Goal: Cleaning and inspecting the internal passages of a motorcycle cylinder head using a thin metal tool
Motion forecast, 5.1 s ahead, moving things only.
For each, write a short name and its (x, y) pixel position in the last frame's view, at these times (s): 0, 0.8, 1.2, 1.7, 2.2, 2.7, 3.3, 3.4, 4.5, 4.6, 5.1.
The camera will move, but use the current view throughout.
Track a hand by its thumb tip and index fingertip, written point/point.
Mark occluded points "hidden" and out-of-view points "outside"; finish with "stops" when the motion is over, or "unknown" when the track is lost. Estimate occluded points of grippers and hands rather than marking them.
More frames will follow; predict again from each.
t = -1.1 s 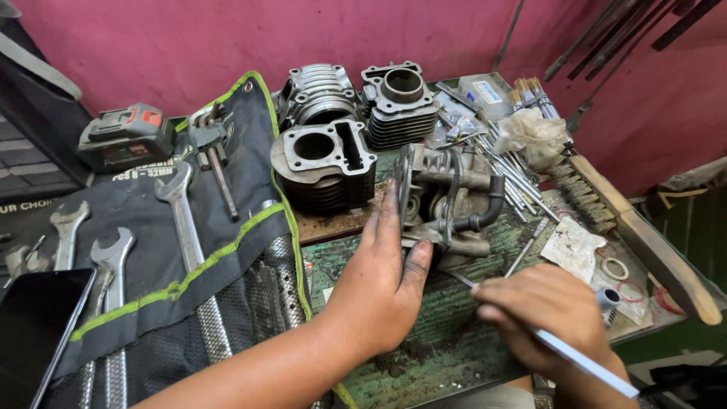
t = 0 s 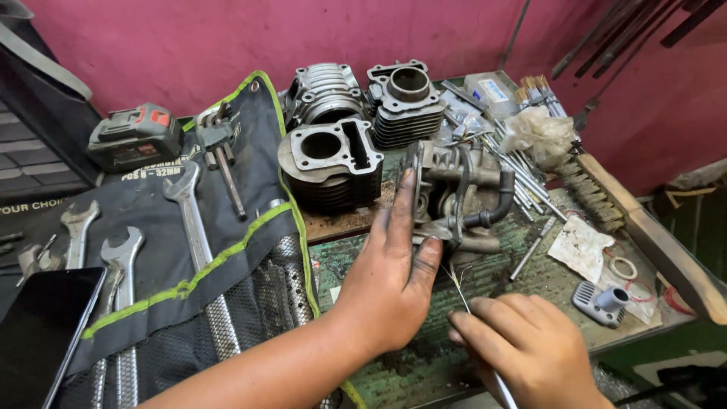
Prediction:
thin long-handled metal brush tool: (486, 347) (485, 347) (494, 330) (510, 320) (563, 318) (564, 322) (549, 307) (582, 315) (575, 297) (586, 292) (530, 310)
left hand: (436, 241)/(408, 173) (430, 241)/(408, 176) (434, 241)/(408, 174) (433, 238)/(409, 175) (433, 240)/(409, 177) (441, 243)/(410, 174) (443, 242)/(412, 171) (443, 241)/(412, 172) (440, 237)/(412, 172) (439, 237)/(411, 171) (425, 228)/(415, 171)
right hand: (451, 334)/(458, 317) (473, 338)/(455, 315) (451, 306)/(451, 291) (453, 299)/(454, 280) (490, 281)/(486, 268) (493, 295)/(486, 287) (478, 275)/(478, 269) (506, 281)/(492, 277) (498, 263)/(494, 259) (500, 270)/(498, 274) (466, 298)/(461, 281)

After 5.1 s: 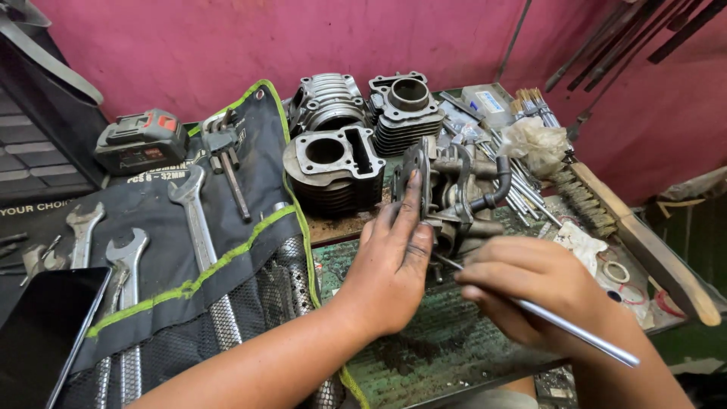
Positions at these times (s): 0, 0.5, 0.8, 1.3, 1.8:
thin long-handled metal brush tool: (527, 306) (512, 302) (515, 302) (503, 296) (503, 301)
left hand: (426, 229)/(416, 175) (423, 226)/(415, 170) (420, 229)/(416, 171) (418, 215)/(416, 173) (413, 212)/(415, 176)
right hand: (466, 295)/(461, 279) (468, 274)/(463, 258) (478, 268)/(462, 257) (459, 261)/(452, 248) (456, 278)/(445, 270)

